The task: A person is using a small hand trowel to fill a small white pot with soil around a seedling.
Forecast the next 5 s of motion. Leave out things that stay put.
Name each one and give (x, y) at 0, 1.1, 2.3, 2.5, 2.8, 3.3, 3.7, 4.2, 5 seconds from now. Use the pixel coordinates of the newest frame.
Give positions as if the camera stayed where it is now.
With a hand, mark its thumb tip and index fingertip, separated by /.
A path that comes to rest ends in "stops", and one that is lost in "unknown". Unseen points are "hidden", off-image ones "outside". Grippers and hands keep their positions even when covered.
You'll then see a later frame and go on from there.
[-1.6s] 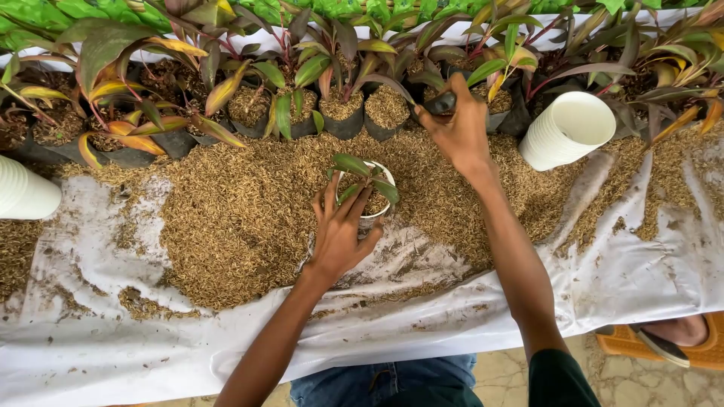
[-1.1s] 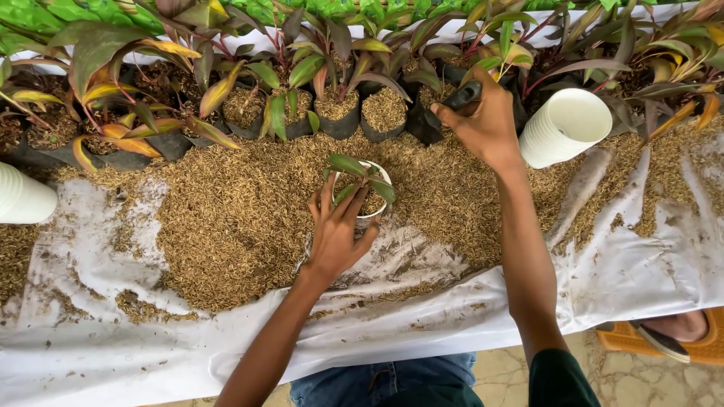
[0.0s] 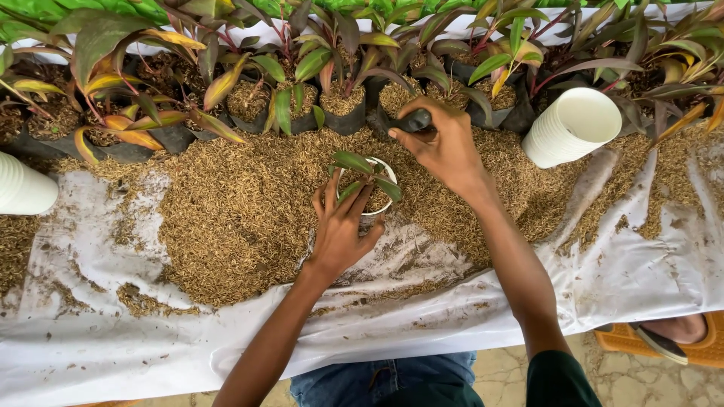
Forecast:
small black hand trowel: (398, 121) (438, 128) (444, 131) (442, 127) (423, 138) (426, 139) (484, 115) (470, 148) (475, 135)
right hand: (398, 137)/(399, 123) (430, 148)/(423, 138) (435, 158)/(423, 142) (432, 145)/(422, 129) (412, 160)/(402, 145) (419, 153)/(405, 132) (482, 90)/(517, 74) (464, 118)/(474, 121) (492, 118)/(506, 114)

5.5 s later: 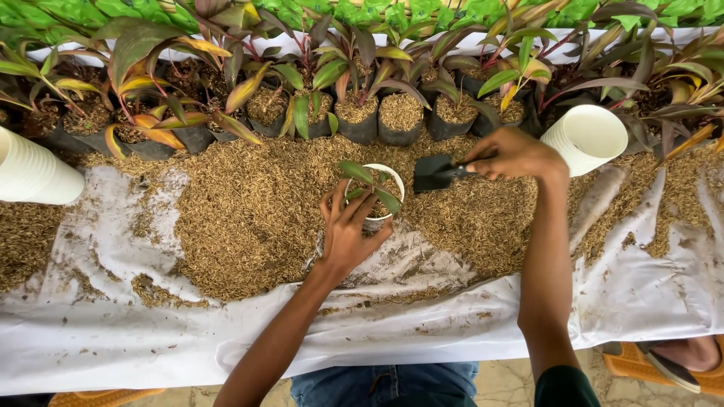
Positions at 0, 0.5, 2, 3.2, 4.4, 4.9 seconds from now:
small black hand trowel: (446, 171) (414, 165) (424, 169) (413, 157) (416, 169) (411, 171)
left hand: (391, 219)/(379, 198) (393, 223)/(378, 203) (375, 206)/(373, 198) (362, 208)/(360, 210) (369, 207)/(356, 204) (370, 207)/(344, 196)
right hand: (474, 173)/(470, 163) (435, 172)/(423, 167) (462, 176)/(444, 162) (459, 167)/(442, 150) (454, 165)/(438, 155) (449, 169)/(434, 160)

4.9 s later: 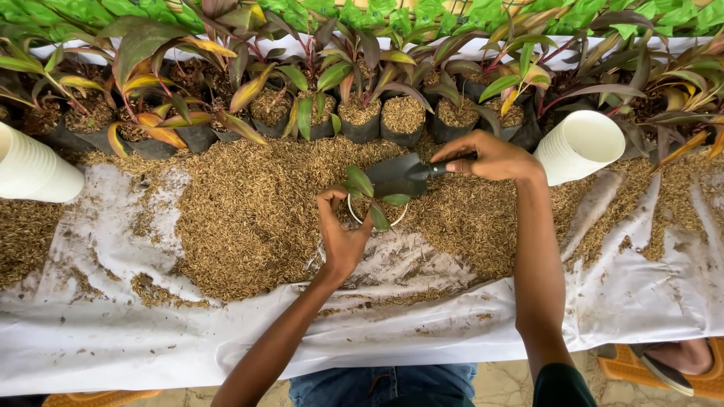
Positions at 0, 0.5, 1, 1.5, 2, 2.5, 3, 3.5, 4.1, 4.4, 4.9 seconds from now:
small black hand trowel: (414, 173) (414, 173) (414, 171) (415, 174) (415, 174) (424, 170) (421, 160) (437, 139) (431, 154) (428, 152) (434, 146)
left hand: (373, 207)/(348, 196) (374, 207)/(345, 192) (374, 206)/(345, 191) (375, 208)/(345, 191) (366, 212)/(343, 191) (371, 208)/(350, 188) (370, 207)/(351, 188) (374, 210)/(360, 186) stops
right hand: (452, 171)/(436, 162) (452, 171)/(435, 160) (459, 169)/(441, 160) (454, 171)/(438, 160) (454, 174)/(437, 162) (462, 167)/(447, 152) (462, 160)/(447, 147) (451, 120)/(467, 97) (433, 142)/(445, 123) (436, 139)/(446, 121) (452, 128)/(459, 112)

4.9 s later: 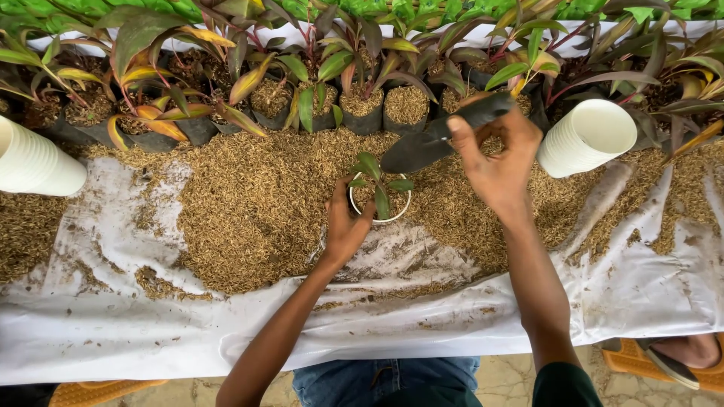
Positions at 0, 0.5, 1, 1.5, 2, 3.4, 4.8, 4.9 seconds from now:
small black hand trowel: (439, 138) (416, 147) (414, 147) (420, 145) (428, 135) (419, 142) (413, 143) (413, 143)
left hand: (371, 204)/(363, 176) (373, 205)/(367, 177) (370, 208)/(365, 176) (372, 205)/(366, 175) (371, 206)/(364, 176) (357, 195)/(358, 174) (350, 194)/(349, 175) (352, 193)/(348, 175)
right hand: (457, 118)/(465, 102) (423, 143)/(430, 130) (418, 148)/(426, 133) (424, 134)/(432, 120) (446, 120)/(447, 105) (439, 108)/(448, 112) (431, 109)/(441, 113) (431, 107)/(438, 111)

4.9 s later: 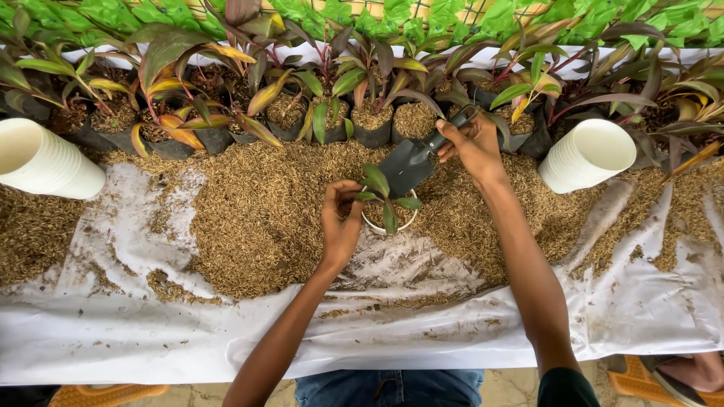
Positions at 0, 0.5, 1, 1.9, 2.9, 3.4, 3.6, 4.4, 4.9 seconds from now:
small black hand trowel: (421, 156) (418, 158) (417, 158) (420, 155) (419, 155) (424, 152) (425, 155) (433, 146) (422, 157)
left hand: (361, 203)/(358, 185) (358, 202)/(343, 180) (358, 203)/(341, 181) (358, 203)/(349, 187) (352, 202)/(345, 190) (363, 199)/(350, 192) (369, 205)/(357, 192) (375, 215)/(372, 194) (381, 214)/(375, 205)
right hand: (439, 122)/(445, 126) (434, 126)/(444, 129) (435, 125)/(444, 129) (440, 126)/(450, 125) (441, 124)/(451, 123) (447, 120)/(457, 123) (449, 120)/(459, 121) (464, 115)/(473, 111) (427, 148)/(447, 128)

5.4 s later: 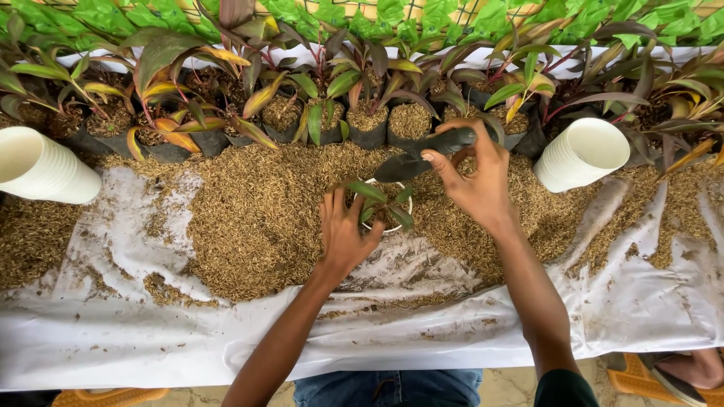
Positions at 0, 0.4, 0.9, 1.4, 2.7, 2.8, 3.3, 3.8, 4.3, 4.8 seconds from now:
small black hand trowel: (421, 156) (421, 156) (408, 161) (402, 167) (408, 174) (415, 165) (404, 175) stops
left hand: (378, 218)/(369, 198) (379, 218)/(364, 188) (397, 234)/(369, 186) (396, 232)/(374, 191) (395, 233)/(368, 187) (395, 234)/(367, 187) (396, 232)/(365, 178) (396, 231)/(363, 178) (395, 233)/(365, 183) (392, 231)/(364, 176)
right hand: (429, 152)/(444, 131) (433, 150)/(446, 129) (419, 157)/(431, 137) (407, 166)/(411, 148) (412, 169)/(416, 153) (422, 159)/(428, 143) (411, 175)/(410, 155) (412, 174)/(411, 154) (407, 167)/(408, 153) (407, 166)/(410, 154)

